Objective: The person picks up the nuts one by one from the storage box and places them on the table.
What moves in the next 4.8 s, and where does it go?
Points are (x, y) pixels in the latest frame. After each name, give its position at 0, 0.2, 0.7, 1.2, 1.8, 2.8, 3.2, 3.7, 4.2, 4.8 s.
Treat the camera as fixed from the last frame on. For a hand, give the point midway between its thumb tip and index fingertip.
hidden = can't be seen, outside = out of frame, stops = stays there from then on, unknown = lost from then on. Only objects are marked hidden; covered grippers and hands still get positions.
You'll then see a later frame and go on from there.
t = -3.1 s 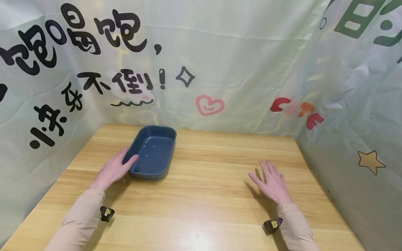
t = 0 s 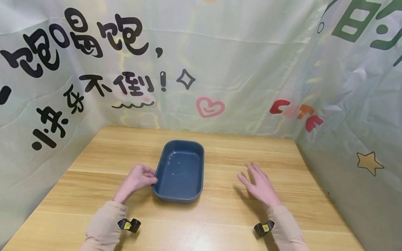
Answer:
blue storage box: (180, 171) (183, 172) (187, 173) stops
left hand: (159, 180) (162, 181) (167, 182) stops
right hand: (247, 170) (240, 168) (219, 165) (205, 161) (190, 166) (181, 176) stops

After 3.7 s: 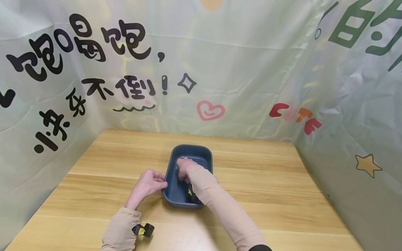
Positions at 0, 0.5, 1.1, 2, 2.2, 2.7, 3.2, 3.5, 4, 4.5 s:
small metal nut: hidden hidden hidden (189, 168) (193, 168) (205, 165) (215, 166) (220, 169) (223, 173) (223, 176)
right hand: (184, 177) (183, 177) (185, 177) (193, 170) (196, 169) (208, 166) (220, 167) (223, 170) (227, 173) (226, 176)

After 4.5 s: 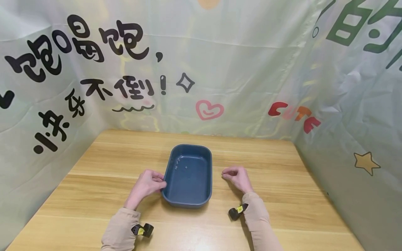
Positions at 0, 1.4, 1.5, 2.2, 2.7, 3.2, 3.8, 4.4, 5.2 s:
right hand: (226, 176) (227, 175) (227, 175) (227, 176) (227, 176) (227, 176) (227, 170) (217, 160) (200, 156)

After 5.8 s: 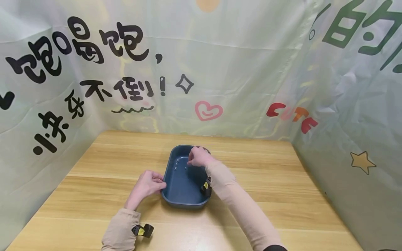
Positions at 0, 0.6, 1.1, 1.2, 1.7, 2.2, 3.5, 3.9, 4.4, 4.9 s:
right hand: (192, 164) (188, 168) (187, 164) (187, 164) (187, 166) (184, 167) (186, 170) (187, 171) (189, 167) (192, 165)

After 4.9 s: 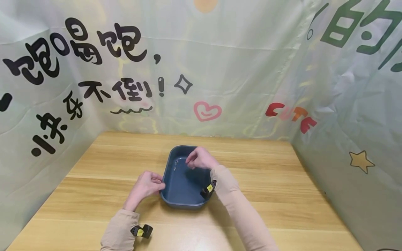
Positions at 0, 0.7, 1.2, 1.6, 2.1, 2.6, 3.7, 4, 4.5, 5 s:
small metal nut: (188, 165) (195, 163) (203, 161) (212, 161) (220, 165) (225, 170) (225, 176) stops
right hand: (191, 166) (199, 164) (206, 161) (215, 161) (224, 165) (228, 171) (229, 178) stops

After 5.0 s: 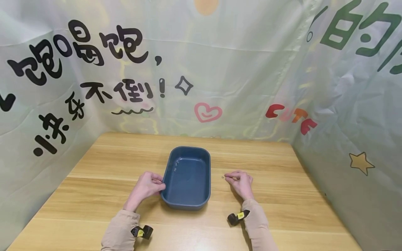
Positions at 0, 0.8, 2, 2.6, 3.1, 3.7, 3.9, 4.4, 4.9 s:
right hand: (229, 178) (218, 164) (179, 169) stops

